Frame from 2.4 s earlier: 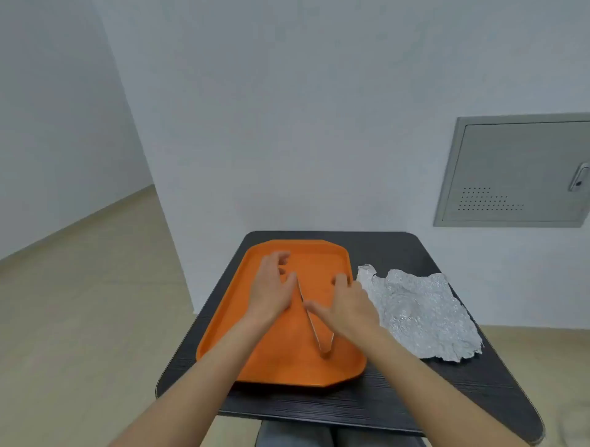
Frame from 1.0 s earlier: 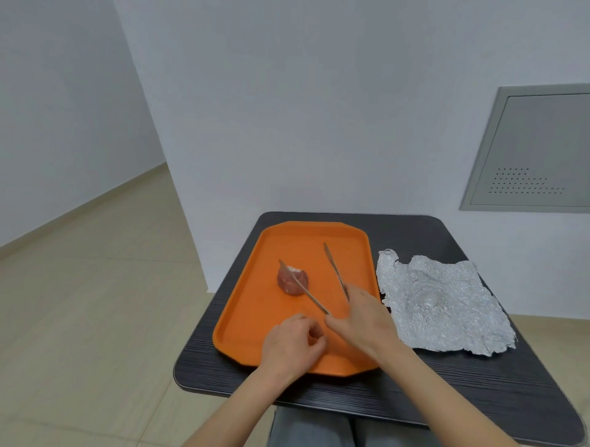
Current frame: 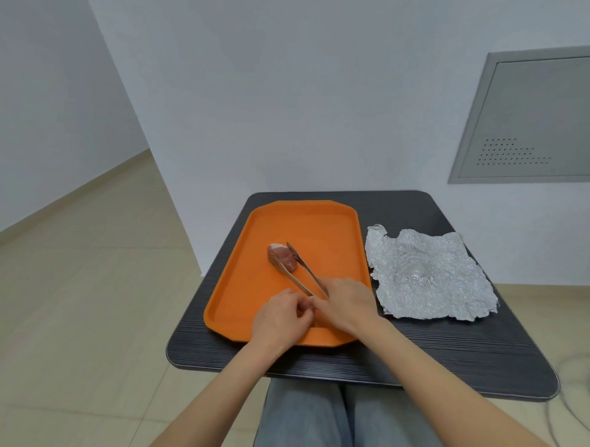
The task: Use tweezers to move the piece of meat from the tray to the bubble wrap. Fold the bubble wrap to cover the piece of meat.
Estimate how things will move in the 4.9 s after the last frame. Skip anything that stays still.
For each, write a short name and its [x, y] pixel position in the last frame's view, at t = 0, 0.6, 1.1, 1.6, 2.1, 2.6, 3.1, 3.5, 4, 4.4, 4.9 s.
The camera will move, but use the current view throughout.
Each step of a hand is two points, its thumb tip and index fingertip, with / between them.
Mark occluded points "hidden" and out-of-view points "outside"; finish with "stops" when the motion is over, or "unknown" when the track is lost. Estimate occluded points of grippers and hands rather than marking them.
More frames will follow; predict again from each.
metal tongs: [303, 276] [307, 276] [329, 267] [402, 258] [439, 285] [436, 293] [425, 264] [347, 252] [319, 273] stops
piece of raw meat: [282, 257] [284, 256] [307, 241] [382, 230] [420, 256] [415, 263] stops
left hand: [312, 302]/[309, 313] [314, 302]/[310, 314] [333, 293]/[329, 294] [391, 291]/[394, 270] [408, 305]/[405, 292] [408, 306]/[406, 292] [407, 307]/[405, 290] [315, 260]/[315, 244] [316, 276]/[311, 267] [316, 278]/[303, 267] [376, 274]/[367, 270]
right hand: [308, 292]/[315, 291] [309, 293]/[313, 294] [332, 286]/[333, 284] [406, 280]/[410, 285] [448, 307]/[451, 314] [442, 315]/[448, 315] [427, 284]/[438, 282] [344, 264]/[366, 266] [312, 284]/[335, 284] [315, 285]/[342, 283] [429, 262]/[422, 255]

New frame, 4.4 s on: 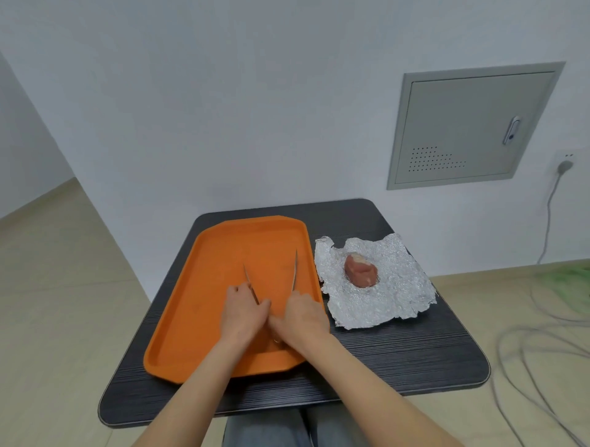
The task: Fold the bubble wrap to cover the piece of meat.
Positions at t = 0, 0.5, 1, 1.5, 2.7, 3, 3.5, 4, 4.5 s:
left hand: [267, 298]/[254, 288] [325, 287]/[317, 283] [342, 289]/[322, 289] [344, 276]/[327, 265] [340, 265]/[334, 263] [344, 259]/[336, 250] [365, 269]/[372, 275] [362, 270]/[363, 279] [348, 274]/[351, 273]
right hand: [266, 307]/[294, 299] [372, 268]/[366, 262] [407, 277]/[410, 265] [414, 283]/[409, 269] [405, 266]/[405, 273] [397, 264]/[397, 275] [391, 262]/[396, 273] [360, 257]/[354, 272] [357, 263]/[353, 280]

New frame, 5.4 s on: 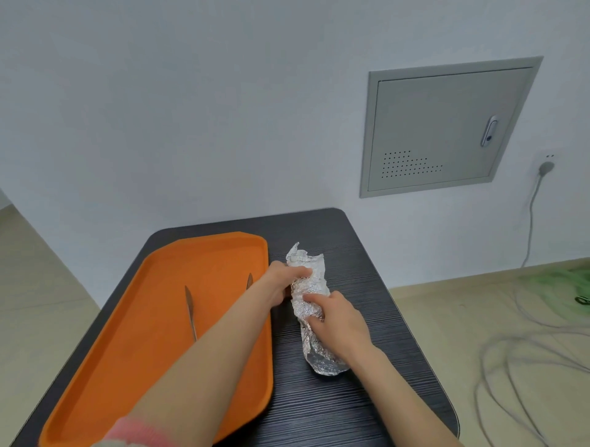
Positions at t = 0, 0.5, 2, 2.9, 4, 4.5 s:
silvery bubble wrap sheet: [313, 309] [315, 322] [326, 331] [321, 317] [315, 308] [314, 310]
left hand: [319, 274]/[301, 274] [310, 282]/[316, 277] [320, 304]/[307, 286] [320, 305]/[311, 292] [317, 300]/[309, 277] [315, 275]/[314, 288]
right hand: [305, 312]/[302, 290] [305, 312]/[300, 292] [319, 306]/[336, 303] [326, 327]/[338, 320] [330, 323]/[328, 318] [312, 293]/[320, 292]

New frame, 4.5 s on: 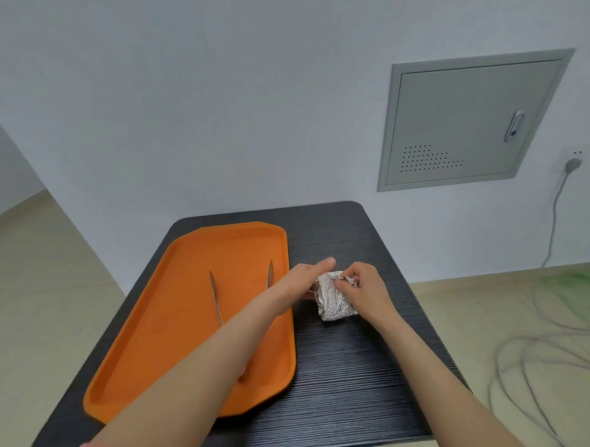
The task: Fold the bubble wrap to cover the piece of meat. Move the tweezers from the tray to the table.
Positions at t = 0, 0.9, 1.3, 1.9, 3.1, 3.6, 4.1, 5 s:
metal tongs: [242, 304] [242, 304] [242, 304] [242, 304] [247, 311] [262, 279] [320, 251] [322, 260]
silvery bubble wrap sheet: [335, 296] [340, 316] [333, 323] stops
left hand: [337, 262]/[335, 276] [337, 338]/[340, 304] [321, 347]/[324, 325] [328, 324]/[309, 296] [229, 321]/[221, 326] [239, 287]/[234, 276] [281, 272]/[276, 264] [261, 274]/[257, 296]
right hand: [333, 280]/[340, 280] [344, 326]/[348, 307] [344, 345]/[343, 330] [348, 323]/[351, 299] [236, 334]/[261, 333] [231, 315]/[257, 313] [312, 270]/[326, 274] [307, 278]/[330, 283]

